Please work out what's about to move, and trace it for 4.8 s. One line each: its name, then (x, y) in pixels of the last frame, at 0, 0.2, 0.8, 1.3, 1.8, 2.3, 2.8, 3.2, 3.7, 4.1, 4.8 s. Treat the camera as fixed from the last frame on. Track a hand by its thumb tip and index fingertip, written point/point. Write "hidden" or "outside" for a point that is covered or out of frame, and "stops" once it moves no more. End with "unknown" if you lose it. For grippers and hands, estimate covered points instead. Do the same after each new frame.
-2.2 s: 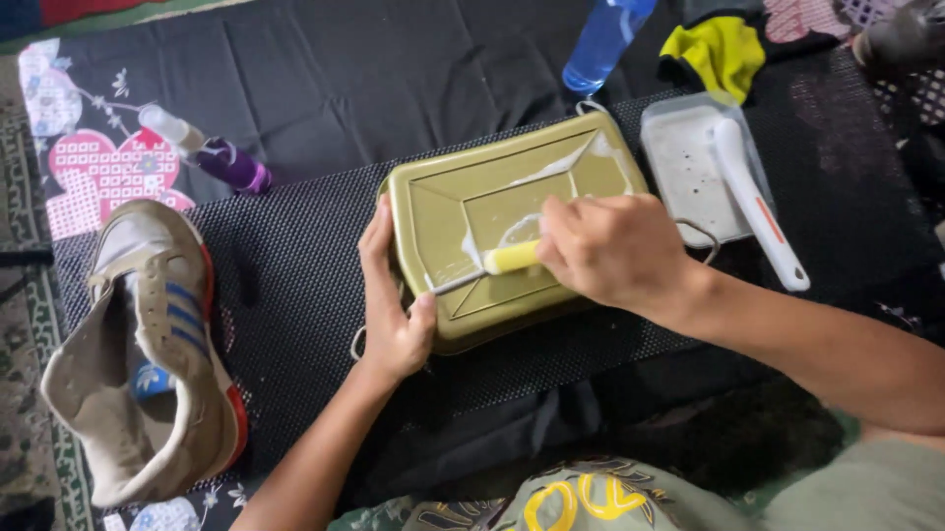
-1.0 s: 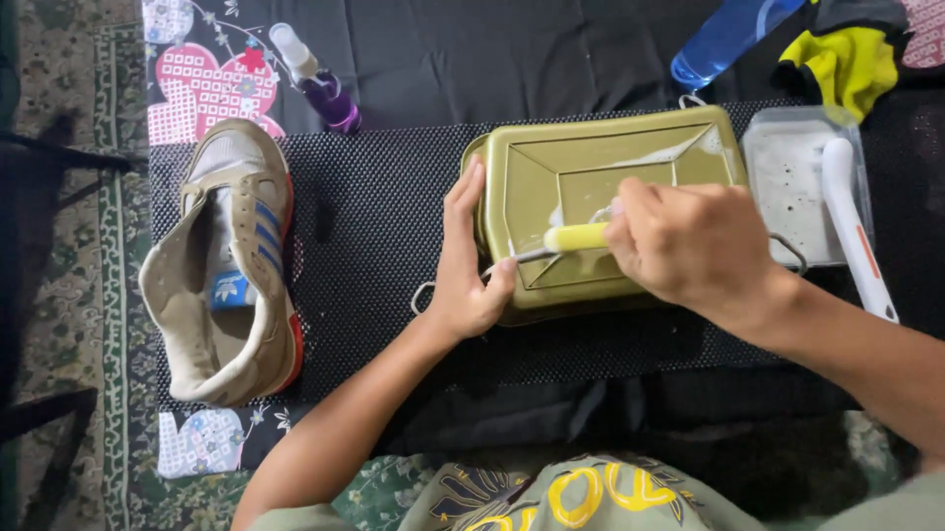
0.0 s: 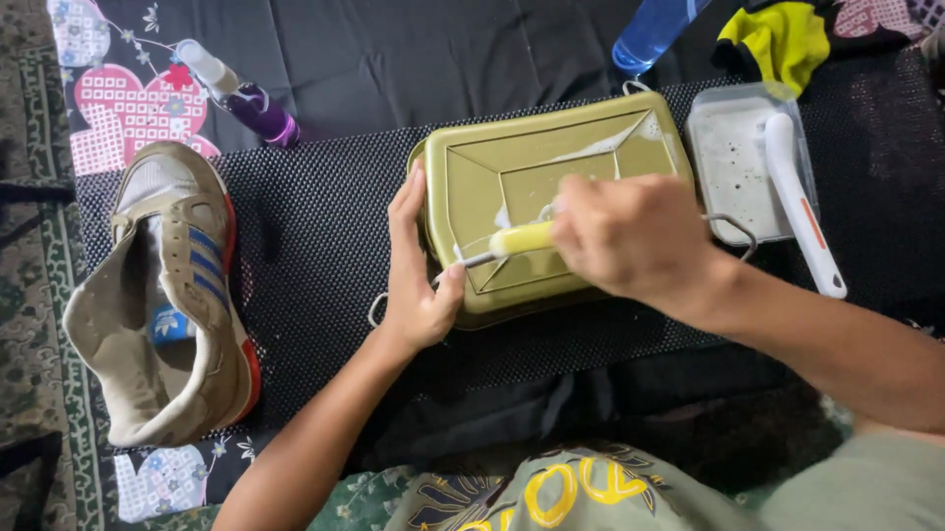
yellow-handled scrub brush: (537, 236) (573, 233) (584, 218) (596, 205) (584, 215) (609, 219) (648, 206) (592, 224) (573, 217) (526, 243) (577, 218)
white shoelace: (481, 260) (504, 249) (530, 237) (544, 229) (530, 237) (555, 233) (587, 227) (534, 240) (522, 242) (474, 260) (520, 242)
right hand: (570, 212)/(590, 225) (603, 212)/(621, 225) (622, 190)/(642, 215) (633, 177)/(650, 205) (617, 185)/(634, 212) (639, 187)/(663, 218) (673, 185)/(699, 205) (619, 191)/(639, 227) (594, 196)/(616, 210) (547, 210)/(574, 230) (616, 183)/(635, 210)

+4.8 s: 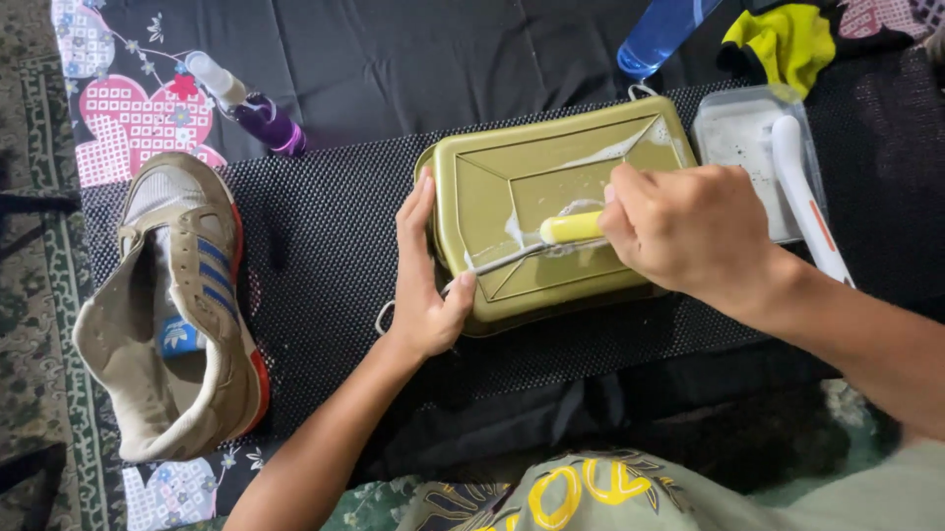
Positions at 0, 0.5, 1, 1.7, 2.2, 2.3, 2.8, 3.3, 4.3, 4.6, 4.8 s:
yellow-handled scrub brush: (585, 226) (588, 233) (666, 208) (622, 224) (591, 228) (537, 250) (506, 255) (501, 262) (555, 242) (498, 254) (559, 246)
white shoelace: (529, 251) (530, 253) (580, 237) (560, 241) (536, 248) (488, 271) (691, 205) (686, 210) (498, 266) (688, 210) (508, 268)
right hand: (624, 191)/(644, 217) (621, 207)/(639, 219) (708, 175)/(725, 199) (652, 189)/(677, 215) (614, 200)/(642, 216) (552, 225)/(585, 227) (519, 235)/(554, 228) (514, 234)/(547, 232) (567, 220)/(599, 225) (506, 229)/(543, 231) (575, 217)/(608, 228)

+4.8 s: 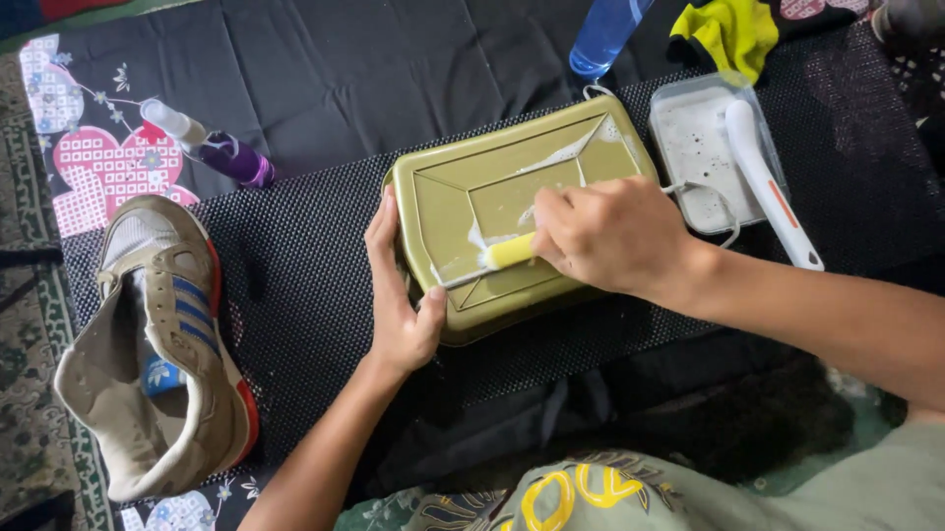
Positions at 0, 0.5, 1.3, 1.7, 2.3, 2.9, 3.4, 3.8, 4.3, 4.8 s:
yellow-handled scrub brush: (523, 249) (599, 212) (718, 149) (724, 145) (762, 163) (486, 268) (488, 262) (524, 241) (528, 235) (508, 247)
white shoelace: (472, 276) (548, 234) (583, 224) (580, 224) (581, 224) (651, 194) (649, 195) (468, 275) (476, 270) (457, 281)
left hand: (442, 288)/(387, 197) (450, 294)/(394, 189) (456, 279)/(404, 191) (458, 279)/(404, 189) (458, 280)/(407, 189) (448, 292)/(391, 197) stops
right hand: (534, 219)/(568, 227) (618, 193)/(639, 199) (726, 156)/(739, 157) (728, 149)/(736, 158) (804, 160)/(789, 173) (496, 232)/(523, 238) (501, 230)/(534, 240) (542, 211)/(573, 219) (546, 209)/(575, 214) (525, 214)/(557, 223)

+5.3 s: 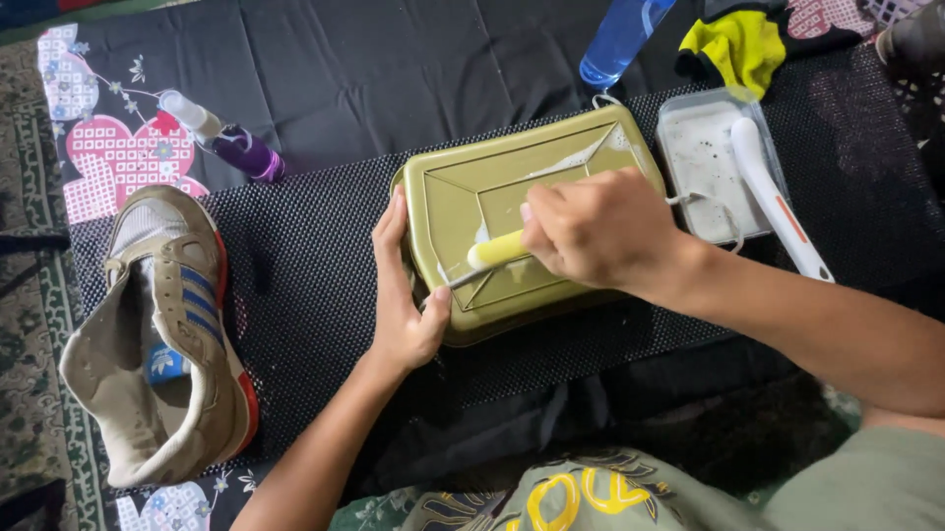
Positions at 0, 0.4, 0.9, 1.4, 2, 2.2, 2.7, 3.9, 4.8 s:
yellow-handled scrub brush: (511, 246) (553, 229) (536, 240) (495, 257) (566, 233) (626, 216) (638, 213) (491, 265) (474, 268)
white shoelace: (467, 277) (501, 262) (484, 269) (672, 198) (509, 259) (556, 243) (557, 245) (655, 208) (645, 213)
right hand: (531, 209)/(563, 228) (586, 193)/(612, 223) (550, 210)/(591, 221) (501, 237)/(549, 234) (575, 210)/(618, 218) (653, 183)/(687, 204) (665, 182)/(702, 206) (503, 231)/(541, 244) (484, 241)/(521, 243)

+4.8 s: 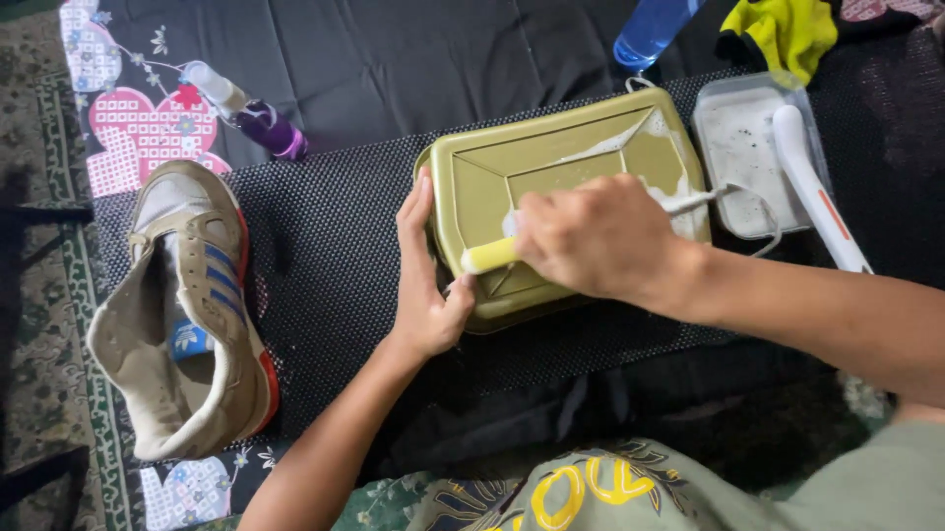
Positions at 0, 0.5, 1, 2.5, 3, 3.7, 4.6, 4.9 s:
yellow-handled scrub brush: (502, 254) (539, 245) (568, 242) (697, 203) (698, 206) (615, 219) (567, 239) (584, 236)
white shoelace: (688, 204) (487, 268) (504, 262) (603, 230) (601, 231) (557, 244) (505, 263) (515, 260)
left hand: (476, 278)/(423, 177) (475, 277)/(427, 178) (478, 280)/(428, 178) (488, 271)/(442, 175) (489, 271)/(441, 175) (482, 272)/(429, 174) stops
right hand: (514, 227)/(552, 230) (559, 222)/(583, 226) (590, 216)/(614, 226) (722, 173)/(751, 202) (734, 175)/(755, 205) (650, 183)/(682, 209) (600, 209)/(625, 221) (610, 213)/(635, 224)

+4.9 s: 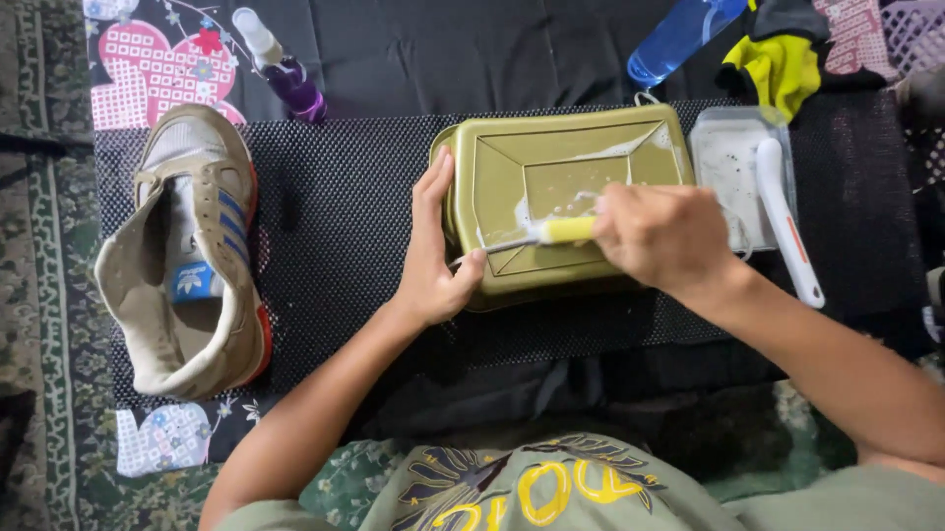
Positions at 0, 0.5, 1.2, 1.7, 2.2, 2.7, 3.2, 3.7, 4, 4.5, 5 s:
yellow-handled scrub brush: (582, 229) (581, 229) (574, 260) (562, 251) (586, 254) (656, 216) (606, 224) (622, 219) (580, 236) (657, 191) (737, 194)
white shoelace: (520, 242) (517, 243) (606, 220) (607, 218) (613, 215) (602, 205) (616, 199) (627, 191) (611, 193) (614, 189) (630, 181)
left hand: (484, 253)/(448, 156) (484, 253)/(449, 153) (489, 248)/(455, 149) (494, 248)/(456, 150) (496, 245)/(456, 149) (496, 245)/(457, 148) (497, 249)/(456, 150) (498, 249)/(456, 151) (497, 248)/(457, 150) (506, 246)/(461, 147) (506, 249)/(465, 148)
right hand: (608, 210)/(628, 223) (611, 207)/(631, 233) (584, 278)/(577, 246) (576, 284)/(576, 246) (602, 282)/(596, 251) (671, 237)/(667, 210) (625, 244)/(612, 228) (638, 239)/(629, 231) (596, 253)/(588, 245) (671, 218)/(667, 211) (731, 214)/(747, 204)

